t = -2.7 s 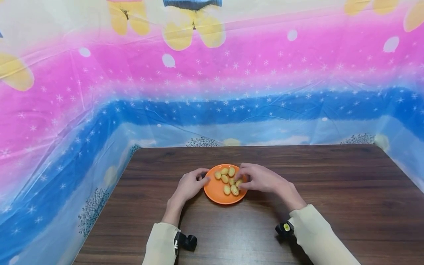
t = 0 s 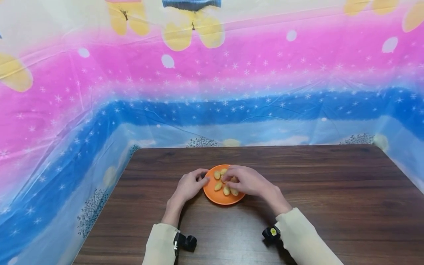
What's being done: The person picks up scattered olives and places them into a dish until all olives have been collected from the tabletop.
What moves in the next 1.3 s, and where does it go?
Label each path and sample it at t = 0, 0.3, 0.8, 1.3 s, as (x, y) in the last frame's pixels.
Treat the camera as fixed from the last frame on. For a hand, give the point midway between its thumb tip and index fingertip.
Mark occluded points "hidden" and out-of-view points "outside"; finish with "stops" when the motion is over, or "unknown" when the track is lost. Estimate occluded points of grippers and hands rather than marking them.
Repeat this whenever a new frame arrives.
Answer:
right hand: (220, 181) (226, 181) (238, 178) (250, 176)

